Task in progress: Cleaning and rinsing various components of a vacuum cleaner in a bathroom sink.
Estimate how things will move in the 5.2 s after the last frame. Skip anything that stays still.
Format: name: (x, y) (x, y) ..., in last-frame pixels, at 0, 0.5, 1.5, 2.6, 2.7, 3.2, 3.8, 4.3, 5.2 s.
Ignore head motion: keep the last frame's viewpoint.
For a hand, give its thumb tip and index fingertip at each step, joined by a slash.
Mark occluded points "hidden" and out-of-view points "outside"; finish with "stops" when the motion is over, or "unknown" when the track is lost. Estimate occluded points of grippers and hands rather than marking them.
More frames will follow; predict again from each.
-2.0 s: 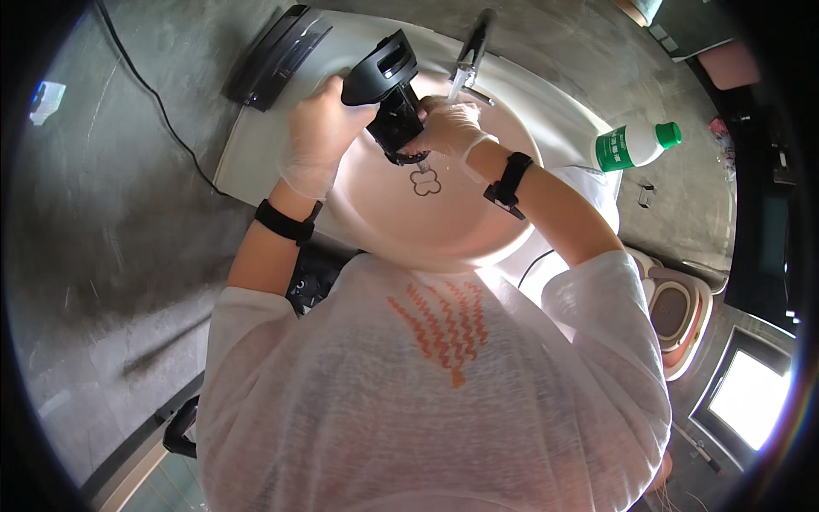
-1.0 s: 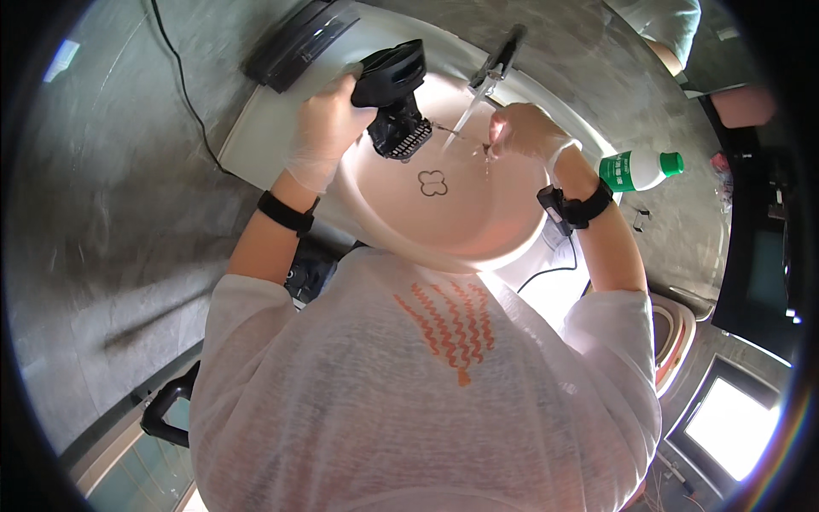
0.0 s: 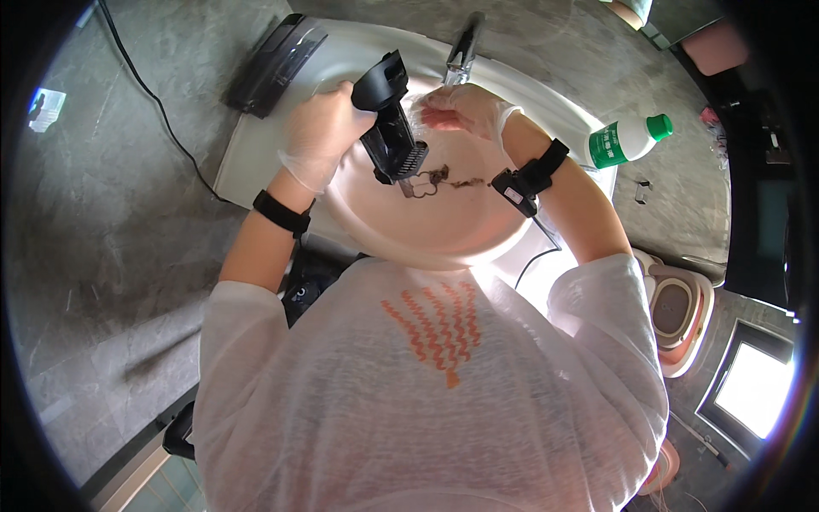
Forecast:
black vacuum tank filter insert: (389, 122) (451, 133) (447, 122) (443, 127) (445, 127) (416, 123) (433, 143) (435, 134) (383, 126)
left hand: (364, 111)/(345, 96) (425, 104)/(414, 96) (414, 65)/(402, 84) (424, 66)/(429, 86) (427, 66)/(431, 86) (377, 90)/(393, 83) (409, 95)/(417, 96) (428, 75)/(429, 90) (371, 98)/(375, 66)
right hand: (427, 95)/(419, 100) (449, 96)/(454, 90) (444, 98)/(449, 93) (447, 90)/(453, 93) (448, 89)/(453, 92) (427, 89)/(425, 95) (451, 83)/(450, 88) (463, 78)/(457, 82) (428, 102)/(424, 107)

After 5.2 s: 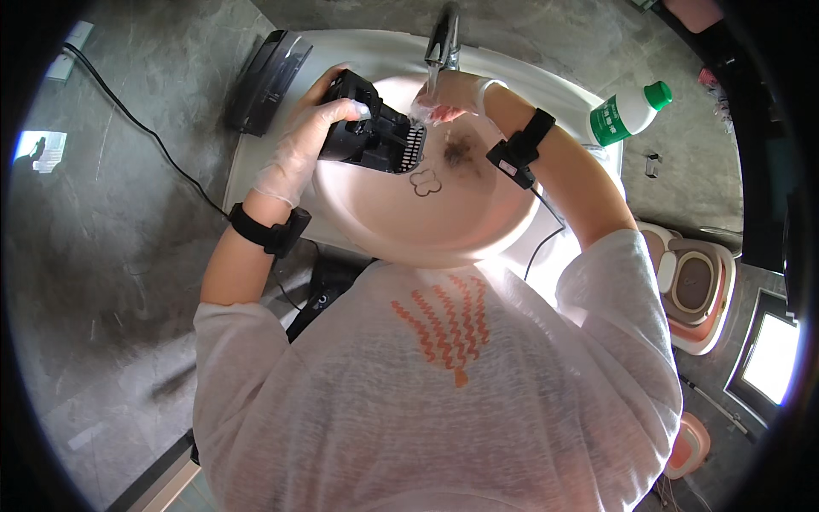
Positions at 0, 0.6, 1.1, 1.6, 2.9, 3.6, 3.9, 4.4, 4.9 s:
black vacuum tank filter insert: (371, 131) (378, 139) (371, 134) (358, 135) (360, 113) (349, 105) (350, 128) (332, 132) (408, 122)
left hand: (354, 105)/(356, 72) (359, 122)/(354, 80) (361, 130)/(347, 82) (352, 146)/(336, 90) (350, 105)/(328, 66) (336, 83)/(325, 61) (299, 105)/(309, 99) (249, 132)/(289, 92) (329, 96)/(350, 97)
right hand: (419, 100)/(416, 105) (414, 115)/(427, 120) (410, 107)/(422, 114) (416, 106)/(427, 111) (403, 106)/(416, 107) (414, 118)/(423, 101) (421, 128)/(419, 105) (427, 118)/(424, 116) (471, 121)/(472, 117)

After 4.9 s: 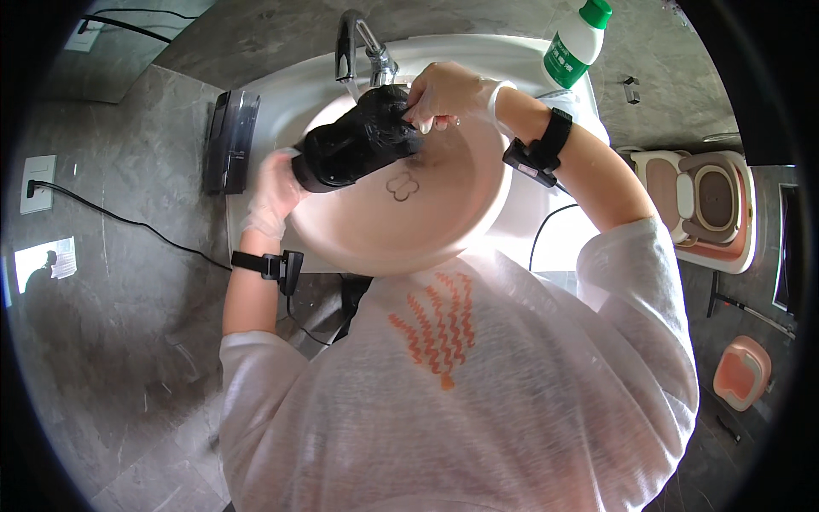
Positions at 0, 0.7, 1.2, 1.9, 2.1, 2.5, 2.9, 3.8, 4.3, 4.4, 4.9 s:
black vacuum tank filter insert: (358, 141) (378, 116) (385, 117) (419, 105) (428, 105) (398, 124) (368, 145) (334, 136) (342, 169) (346, 171) (363, 164)
left hand: (280, 143)/(302, 136) (354, 92)/(358, 115) (369, 99)/(364, 132) (375, 119)/(373, 131) (383, 94)/(388, 109) (346, 96)/(371, 107) (354, 123)/(355, 121) (281, 133)/(292, 120) (295, 180)/(305, 164) (297, 189)/(306, 171) (316, 173)/(323, 158)
right hand: (414, 117)/(416, 113) (383, 84)/(391, 74) (384, 83)/(402, 81) (440, 71)/(452, 70) (448, 74)/(455, 70) (405, 89)/(405, 81) (374, 93)/(373, 84) (373, 111)/(366, 107) (360, 105)/(369, 107) (353, 104)/(364, 102) (377, 120)/(392, 112)

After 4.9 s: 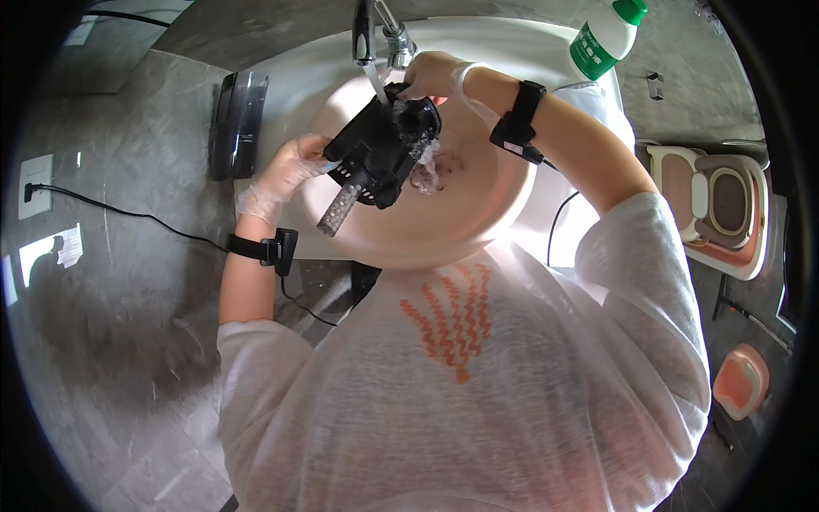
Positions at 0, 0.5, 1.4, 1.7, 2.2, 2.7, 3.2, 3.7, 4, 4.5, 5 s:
black vacuum tank filter insert: (381, 150) (418, 155) (434, 116) (437, 96) (412, 100) (350, 129) (366, 135) (384, 133) (360, 122) (314, 120) (349, 83)
left hand: (331, 158)/(339, 143) (366, 163)/(379, 147) (366, 190)/(385, 179) (375, 179)/(385, 176) (441, 155)/(430, 120) (346, 173)/(341, 149) (363, 144)/(363, 135) (381, 130)/(385, 118) (351, 136)/(352, 119) (287, 151)/(289, 123) (302, 122)/(306, 97)
right hand: (396, 102)/(411, 94) (441, 99)/(446, 76) (487, 107)/(479, 77) (504, 99)/(490, 53) (487, 114)/(450, 83) (427, 45)/(418, 57) (384, 74)/(397, 77) (430, 71)/(434, 53) (438, 62)/(433, 59) (434, 102)/(401, 65) (390, 109)/(400, 78)

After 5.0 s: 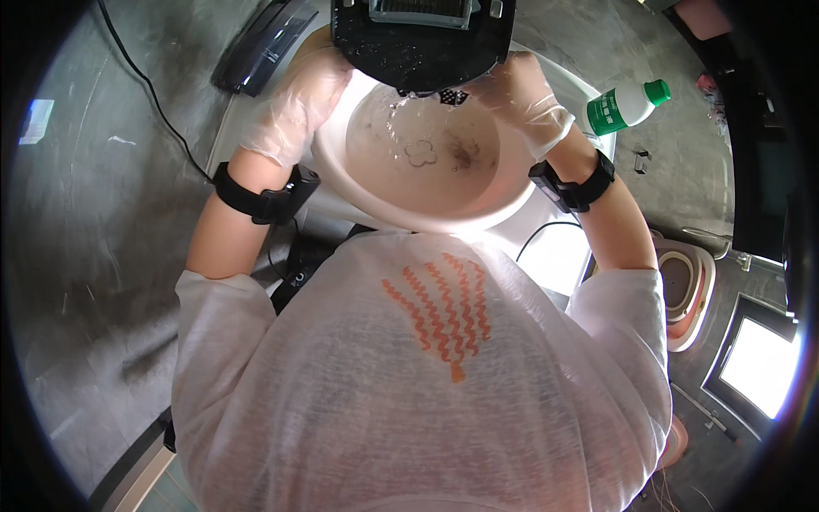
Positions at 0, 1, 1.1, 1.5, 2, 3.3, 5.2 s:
black vacuum tank filter insert: (422, 41) (439, 95) (434, 112) (404, 100) (301, 85) hidden hidden
pink plastic basin: (422, 147) (422, 147) (422, 147) (422, 147) (422, 147) (426, 143) (422, 367)
left hand: (367, 50)/(378, 33) (397, 104)/(382, 77) (390, 89)/(359, 74) (382, 61)/(381, 62) (225, 93)/(249, 93) (326, 124)/(323, 129) (430, 276)/(436, 265)
right hand: (444, 79)/(460, 60) (479, 98)/(485, 90) (476, 106)/(486, 94) (454, 111)/(463, 92) (491, 115)/(489, 99) (517, 132)/(516, 131) (409, 448)/(400, 450)

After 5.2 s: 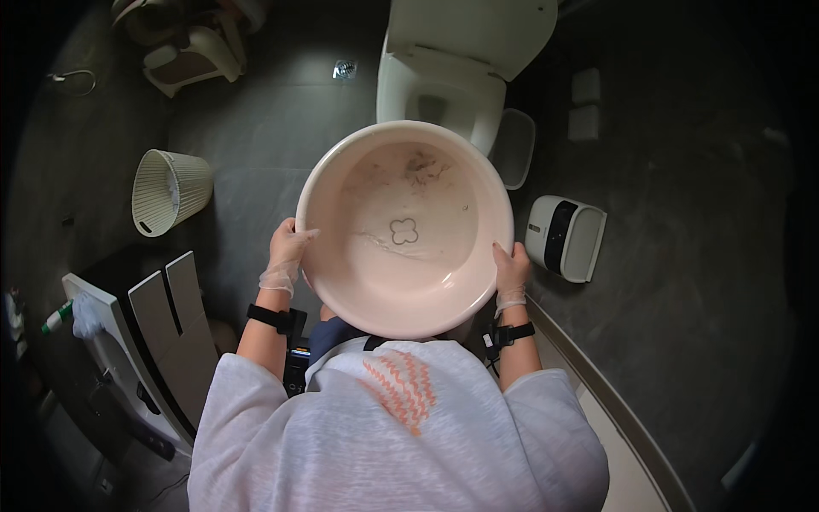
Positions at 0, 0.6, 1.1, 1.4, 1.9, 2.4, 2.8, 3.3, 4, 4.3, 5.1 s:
pink plastic basin: (404, 229) (451, 211) (463, 185) (469, 177) (478, 170) (464, 148) (486, 131) (488, 152) outside (146, 487) (134, 409)
left hand: (315, 229)/(308, 223) (366, 215)/(354, 211) (381, 194)/(368, 195) (390, 182)/(377, 186) (399, 182)/(390, 191) (424, 183)/(422, 186) (429, 178)/(430, 187) (407, 204)/(394, 197) outside outside (176, 469)/(192, 471)
right hand: (496, 240)/(500, 247) (519, 208)/(522, 214) (528, 169)/(531, 177) (533, 159)/(536, 169) (537, 120)/(536, 131) (494, 52)/(503, 53) (489, 49)/(489, 56) (583, 133)/(579, 132) (86, 448)/(86, 426) (78, 425)/(78, 411) (78, 390)/(71, 369)

